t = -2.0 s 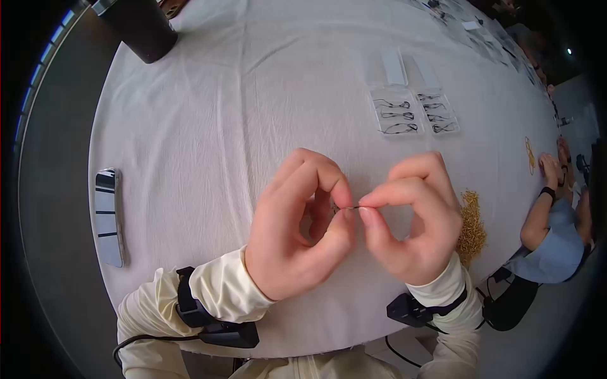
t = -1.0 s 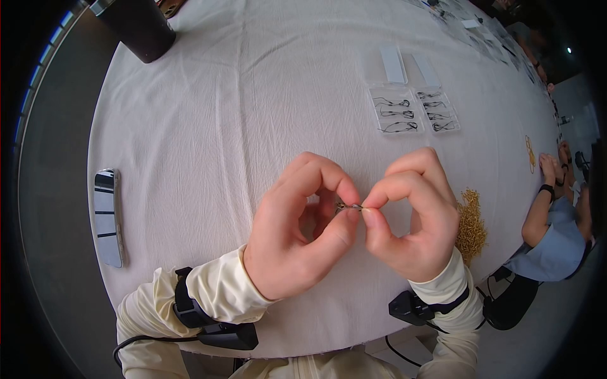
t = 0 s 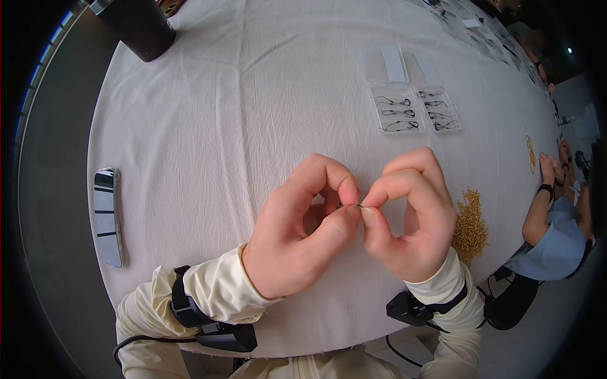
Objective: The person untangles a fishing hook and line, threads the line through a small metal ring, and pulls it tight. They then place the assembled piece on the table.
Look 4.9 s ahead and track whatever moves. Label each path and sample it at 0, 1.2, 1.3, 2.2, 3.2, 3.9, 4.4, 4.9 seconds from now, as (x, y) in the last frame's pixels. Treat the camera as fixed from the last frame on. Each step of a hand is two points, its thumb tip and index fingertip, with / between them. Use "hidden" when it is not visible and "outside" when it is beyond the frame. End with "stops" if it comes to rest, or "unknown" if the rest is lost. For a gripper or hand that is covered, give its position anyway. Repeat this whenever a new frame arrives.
black fishing hooks with line: (358, 207) (364, 190) (362, 190) (364, 177) (375, 175) (378, 175) (370, 196) (373, 195)
left hand: (351, 215)/(349, 200) (340, 198)/(342, 186) (336, 192)/(336, 184) (339, 192)/(347, 173) (342, 194)/(356, 181) (357, 180)/(367, 171) (343, 198)/(362, 193) (333, 196)/(350, 184)

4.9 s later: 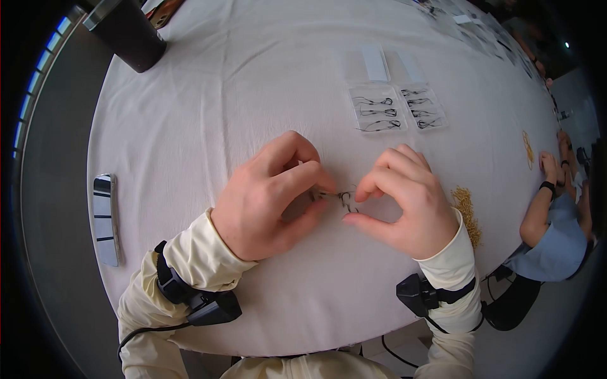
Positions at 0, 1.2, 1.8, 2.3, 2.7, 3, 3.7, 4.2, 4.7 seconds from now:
left hand: (304, 200)/(319, 189) (320, 199)/(325, 190) (318, 201)/(325, 192) (320, 201)/(323, 191) (315, 194)/(317, 184) (319, 198)/(325, 187) (319, 202)/(325, 194) (315, 188)/(313, 179) (314, 198)/(320, 187)

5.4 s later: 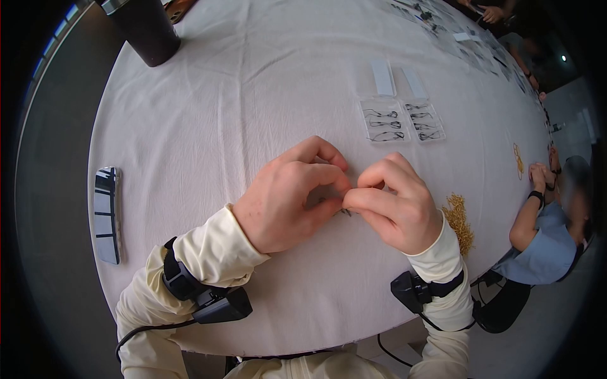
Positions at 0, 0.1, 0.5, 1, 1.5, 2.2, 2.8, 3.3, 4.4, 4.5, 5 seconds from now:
black fishing hooks with line: (346, 211) (346, 211) (343, 204) (346, 201) (346, 203) (343, 198) (344, 190) (346, 196) (353, 199) (355, 200) (358, 201)
left hand: (332, 205)/(340, 192) (333, 204)/(339, 193) (331, 196)/(335, 190) (328, 193)/(334, 181) (325, 190)/(323, 184) (324, 189)/(324, 183) (324, 186)/(324, 180) (324, 187)/(325, 179) (338, 196)/(340, 188) (339, 198)/(342, 190) (342, 201)/(348, 194)
right hand: (354, 206)/(356, 203) (355, 205)/(356, 201) (348, 200)/(359, 190) (353, 192)/(358, 191) (362, 213)/(369, 203) (353, 204)/(360, 199) (354, 186)/(363, 184) (358, 203)/(364, 187) (362, 194)/(370, 192) (364, 194)/(373, 191) (371, 202)/(378, 192)

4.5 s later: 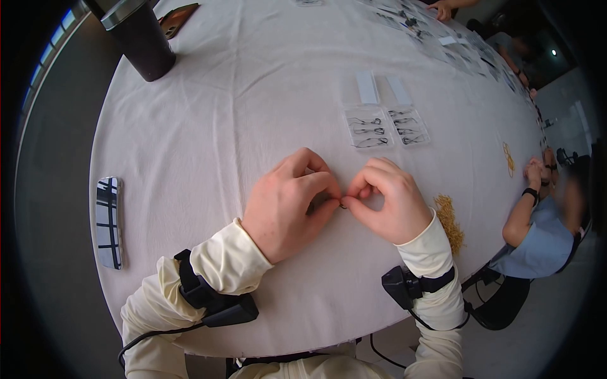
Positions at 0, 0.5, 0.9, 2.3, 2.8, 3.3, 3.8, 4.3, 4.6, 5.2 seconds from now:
black fishing hooks with line: (342, 205) (346, 205) (346, 191) (328, 196) (326, 193) (326, 195) (328, 193) (324, 192) (324, 195) (320, 188)
left hand: (327, 203)/(330, 195) (331, 206)/(335, 199) (333, 199)/(333, 189) (309, 187)/(312, 186) (311, 193)/(313, 191) (303, 181)/(312, 188) (312, 190)/(315, 194) (312, 188)/(313, 192) (310, 193)/(313, 191) (297, 178)/(300, 180)
right hand: (351, 199)/(359, 196) (359, 206)/(365, 197) (352, 197)/(351, 195) (341, 191)/(335, 190) (339, 189)/(333, 189) (335, 191)/(331, 189) (338, 192)/(334, 186) (332, 194)/(335, 191) (333, 192)/(340, 191) (343, 184)/(341, 180)

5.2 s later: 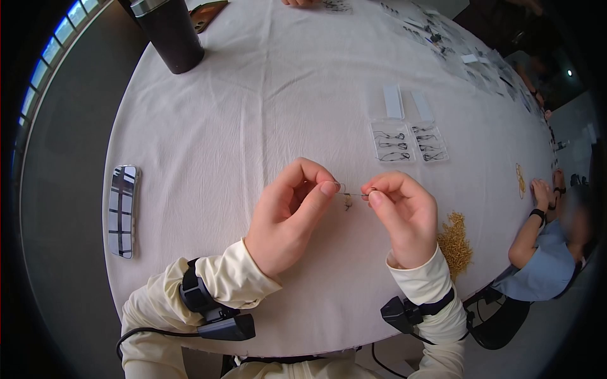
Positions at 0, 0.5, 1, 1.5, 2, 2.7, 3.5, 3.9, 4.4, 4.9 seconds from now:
black fishing hooks with line: (350, 196) (353, 191) (354, 198) (357, 206) (354, 204) (351, 204) (344, 194) (342, 200) (353, 216) (351, 219)
left hand: (330, 184)/(331, 186) (328, 186)/(330, 190) (336, 195)/(336, 197) (344, 203)/(341, 205) (343, 202)/(342, 204) (338, 211)/(338, 208) (329, 201)/(331, 196) (324, 206)/(328, 198) (338, 220)/(341, 212) (339, 228)/(340, 218)
right hand: (371, 194)/(370, 190) (376, 189)/(368, 188) (372, 195)/(367, 192) (365, 199)/(362, 196) (360, 205)/(367, 200) (357, 206)/(363, 205) (360, 209)/(355, 193) (361, 218)/(357, 204) (357, 213)/(362, 212) (363, 220)/(368, 215)

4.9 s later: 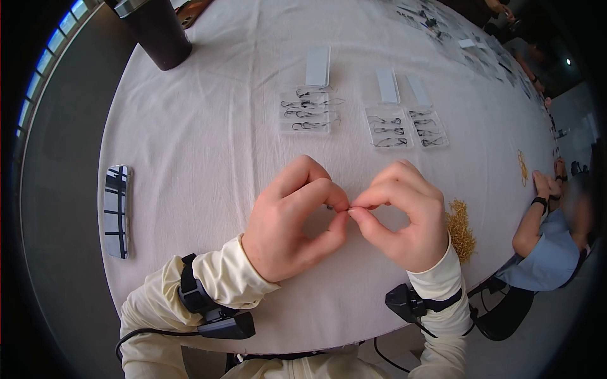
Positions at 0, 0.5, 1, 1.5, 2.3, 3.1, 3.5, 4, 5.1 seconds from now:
black fishing hooks with line: (347, 208) (351, 217) (354, 200) (349, 200) (354, 197) (353, 199) (349, 202) (356, 198) (350, 208)
left hand: (336, 219)/(335, 208) (338, 224)/(338, 215) (333, 196)/(328, 199) (336, 195)/(330, 197) (337, 192)/(333, 195) (342, 209)/(342, 202) (337, 207)/(333, 203) (336, 202)/(335, 200) (336, 194)/(329, 192)
right hand: (360, 210)/(365, 204) (364, 217)/(371, 212) (363, 198)/(365, 199) (358, 194)/(350, 193) (369, 189)/(363, 188) (367, 189)/(360, 192) (360, 200)/(362, 197) (369, 199)/(372, 196) (358, 208)/(355, 206)

